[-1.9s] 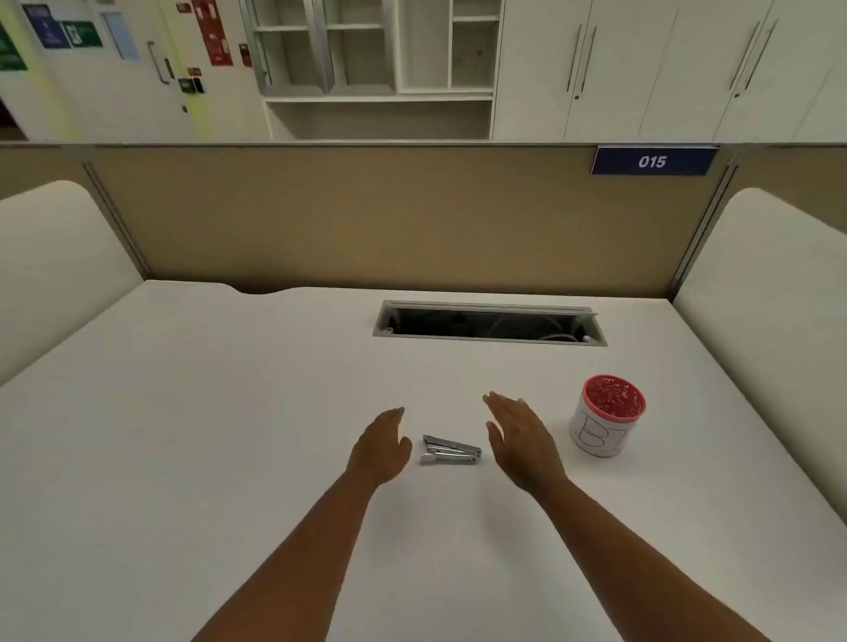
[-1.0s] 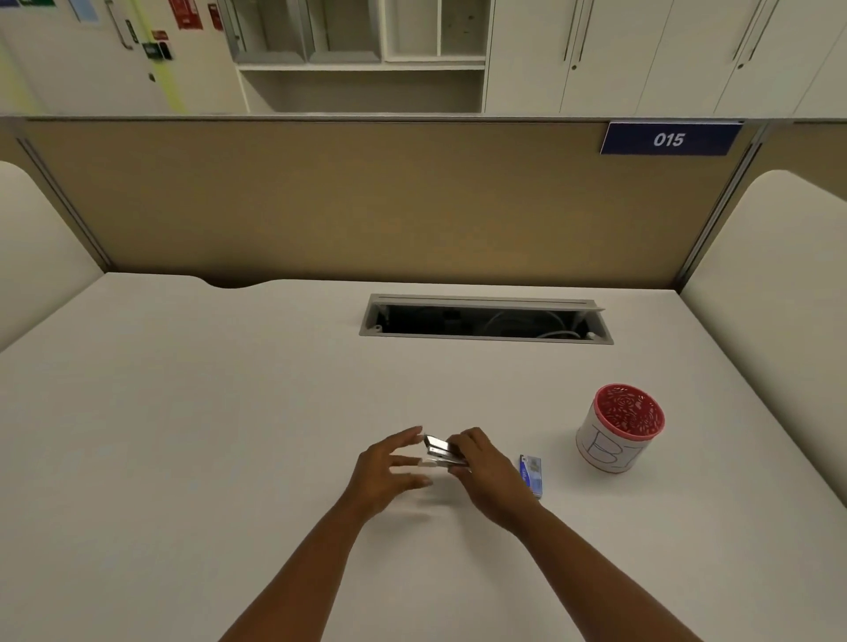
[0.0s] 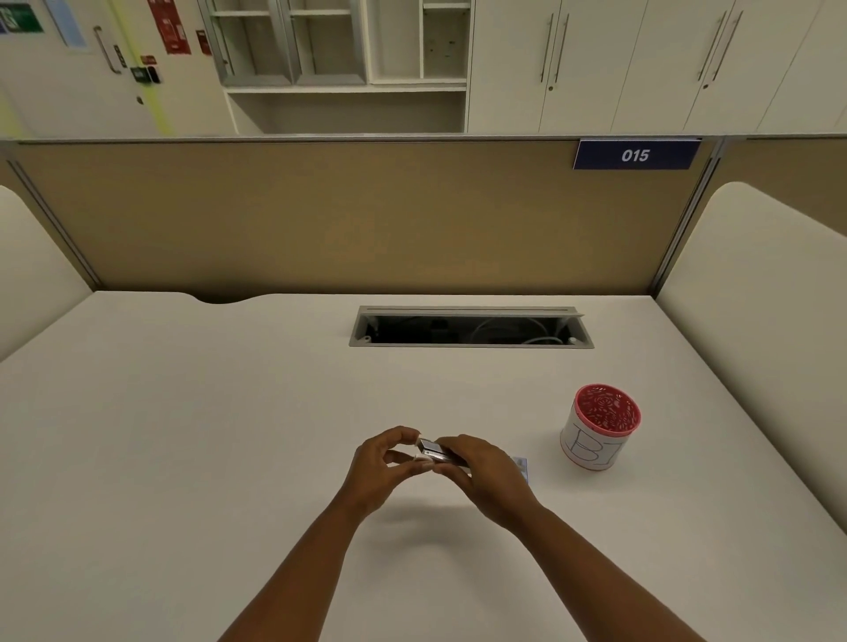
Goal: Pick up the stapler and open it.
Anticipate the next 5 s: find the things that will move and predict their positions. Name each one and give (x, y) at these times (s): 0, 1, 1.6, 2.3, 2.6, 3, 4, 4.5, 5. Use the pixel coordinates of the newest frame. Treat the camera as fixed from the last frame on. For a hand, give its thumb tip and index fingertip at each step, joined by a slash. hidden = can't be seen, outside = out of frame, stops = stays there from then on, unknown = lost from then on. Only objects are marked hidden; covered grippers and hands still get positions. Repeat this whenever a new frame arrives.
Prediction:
silver metal stapler: (438, 453) (446, 447) (446, 441) (431, 431) (441, 433) (445, 454) (440, 457) (437, 459) (417, 434)
left hand: (432, 463)/(423, 436) (420, 450)/(424, 452) (423, 437)/(433, 446) (405, 419)/(428, 426) (430, 423)/(434, 430) (421, 421)/(438, 433) (399, 395)/(430, 413) (403, 398)/(433, 415) (370, 392)/(386, 398)
right hand: (432, 459)/(431, 438) (427, 454)/(434, 419) (427, 443)/(436, 418) (437, 432)/(435, 415) (433, 438)/(442, 410) (438, 405)/(439, 443) (426, 391)/(430, 409) (428, 387)/(432, 408) (437, 395)/(442, 403)

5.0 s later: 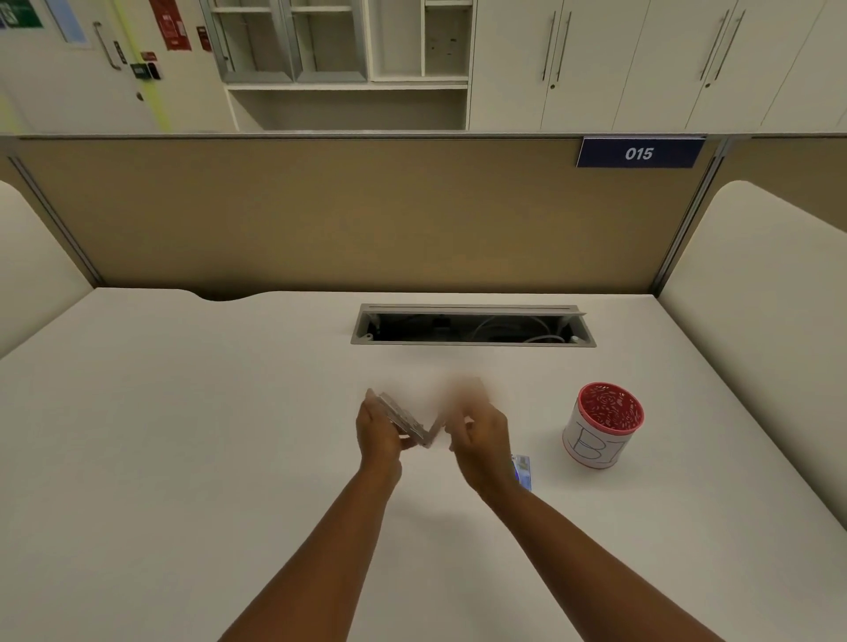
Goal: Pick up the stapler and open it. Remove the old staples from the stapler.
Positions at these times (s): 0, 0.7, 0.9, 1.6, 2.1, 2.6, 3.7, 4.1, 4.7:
silver metal stapler: (421, 432) (427, 451) (437, 457) (446, 466) (445, 471) (436, 461) (433, 486) (435, 497) (428, 507)
left hand: (373, 390)/(388, 396) (376, 396)/(401, 408) (388, 397)/(410, 409) (395, 404)/(415, 413) (392, 409)/(414, 425) (382, 405)/(404, 417) (410, 403)/(417, 419) (423, 410)/(426, 433) (418, 415)/(417, 444)
right hand: (441, 392)/(446, 401) (427, 439)/(420, 404) (407, 443)/(396, 404) (419, 443)/(412, 416) (420, 427)/(427, 429) (438, 447)/(435, 448) (429, 455)/(433, 466) (430, 471)/(432, 473) (430, 479)/(429, 481)

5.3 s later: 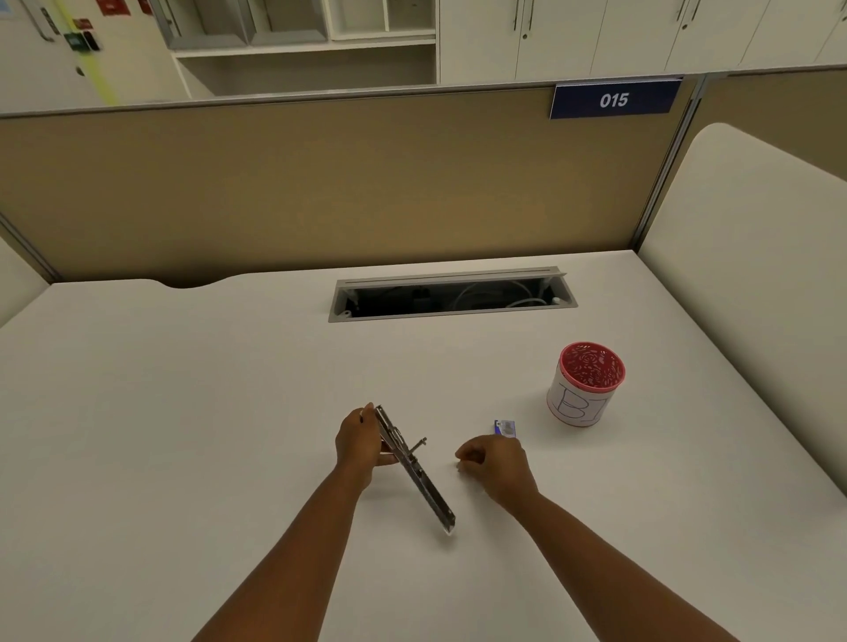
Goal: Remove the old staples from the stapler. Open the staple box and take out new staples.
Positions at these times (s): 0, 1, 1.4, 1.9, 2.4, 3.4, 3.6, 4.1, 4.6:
silver metal stapler: (414, 467) (404, 405) (409, 403) (422, 432) stops
small blue staple box: (506, 430) (506, 430) (506, 430) (506, 430) (506, 430) (506, 430) (509, 434) (490, 410) (439, 436)
short piece of old staples: (459, 463) (459, 464) (459, 464) (499, 420) (543, 370) hidden hidden hidden hidden
left hand: (369, 405)/(386, 422) (360, 429)/(360, 424) (361, 431)/(354, 427) (371, 451)/(359, 436) (407, 465)/(370, 440) (397, 456)/(371, 451) (390, 450)/(372, 451) (444, 411)/(456, 417) (421, 409)/(445, 406)
right hand: (461, 464)/(458, 456) (468, 419)/(451, 421) (463, 427)/(453, 409) (461, 454)/(458, 459) (550, 373)/(548, 364) (535, 395)/(532, 390) (488, 440)/(518, 429) (479, 422)/(501, 396) (447, 452)/(442, 421)

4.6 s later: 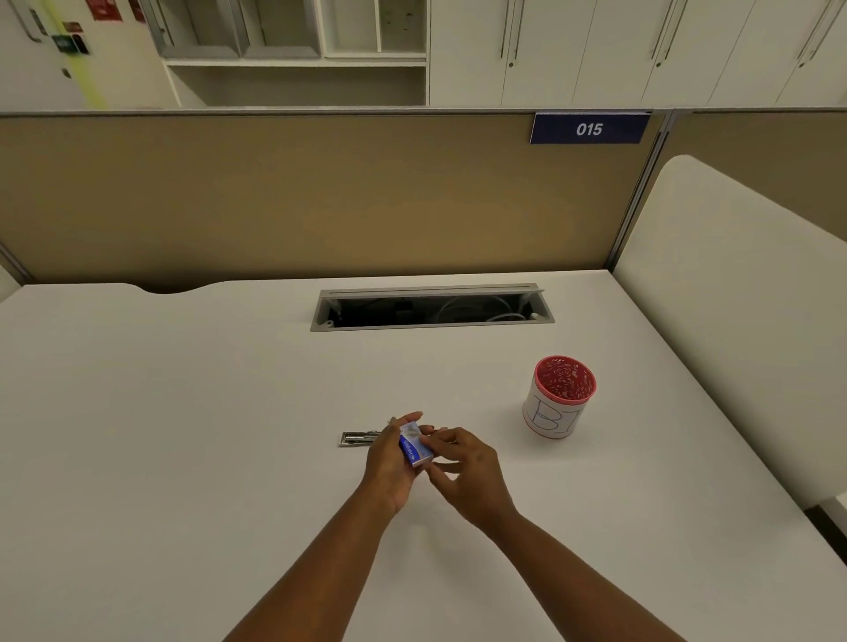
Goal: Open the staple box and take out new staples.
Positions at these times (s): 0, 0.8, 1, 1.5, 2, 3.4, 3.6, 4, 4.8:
small blue staple box: (416, 445) (414, 444) (424, 455) (426, 460) (432, 457) (430, 461) (430, 461) (429, 464) (443, 471)
left hand: (398, 419)/(423, 416) (407, 417)/(435, 428) (418, 420)/(443, 444) (425, 427)/(445, 454) (430, 425)/(451, 452) (427, 429)/(448, 458) (425, 430)/(446, 457) (424, 434)/(447, 454) (441, 442)/(439, 436)
right hand: (423, 461)/(419, 431) (442, 427)/(442, 424) (436, 426)/(437, 418) (439, 444)/(436, 424) (456, 429)/(450, 425) (447, 427)/(448, 429) (451, 415)/(451, 423) (482, 438)/(460, 428) (458, 440)/(455, 437)

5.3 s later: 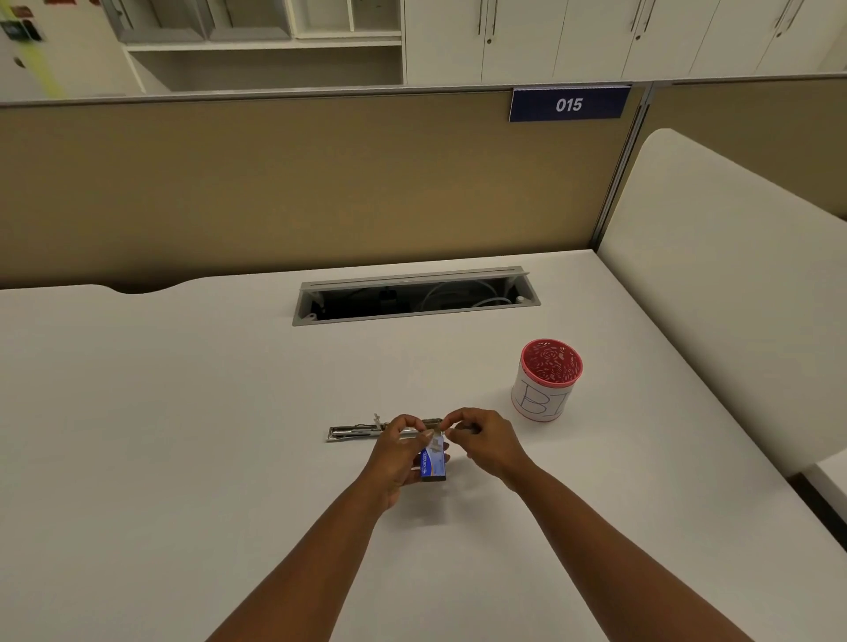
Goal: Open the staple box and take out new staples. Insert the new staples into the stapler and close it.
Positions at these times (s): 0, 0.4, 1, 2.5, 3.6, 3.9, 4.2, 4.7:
small blue staple box: (433, 459) (436, 462) (409, 457) (424, 456) (431, 440) (479, 428) (478, 428) (469, 421)
strip of new staples: hidden hidden hidden (453, 464) (453, 464) (453, 464) (453, 464) (437, 444)
left hand: (431, 427)/(429, 429) (440, 425)/(428, 427) (414, 427)/(410, 438) (440, 453)/(432, 435) (430, 432)/(427, 428) (391, 453)/(389, 448) (366, 449)/(363, 449) (340, 442)/(320, 427)
right hand: (448, 429)/(440, 430) (444, 413)/(441, 427) (465, 455)/(446, 432) (440, 437)/(440, 432) (430, 468)/(434, 424) (480, 441)/(487, 415) (467, 451)/(487, 408) (449, 455)/(440, 460)

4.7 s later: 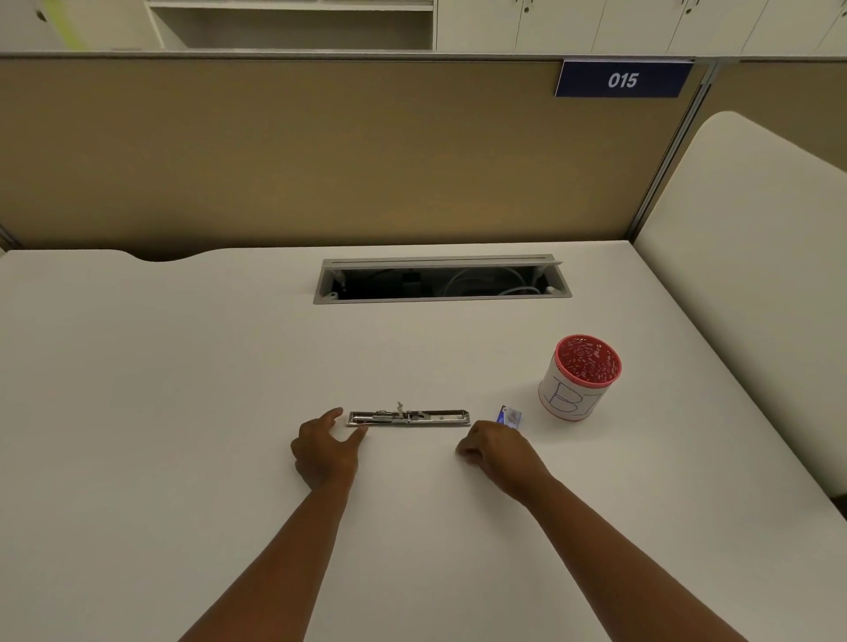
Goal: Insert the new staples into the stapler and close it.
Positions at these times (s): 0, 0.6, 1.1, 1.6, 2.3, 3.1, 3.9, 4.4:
silver metal stapler: (408, 418) (399, 411) (402, 417) (416, 419) (430, 418) (424, 413) (430, 414) (431, 416)
strip of new staples: (460, 437) (441, 412) hidden hidden hidden hidden hidden hidden
left hand: (360, 427)/(341, 410) (366, 426)/(361, 414) (362, 438)/(362, 420) (384, 430)/(385, 416) (393, 424)/(395, 411) (388, 421)/(390, 409) (412, 440)/(416, 425) (419, 445)/(423, 435)
right hand: (473, 449)/(462, 452) (460, 405)/(454, 404) (467, 408)/(460, 404) (414, 400)/(411, 398) (408, 406)/(407, 404) (410, 425)/(419, 379) (450, 407)/(443, 390) (456, 401)/(438, 393)

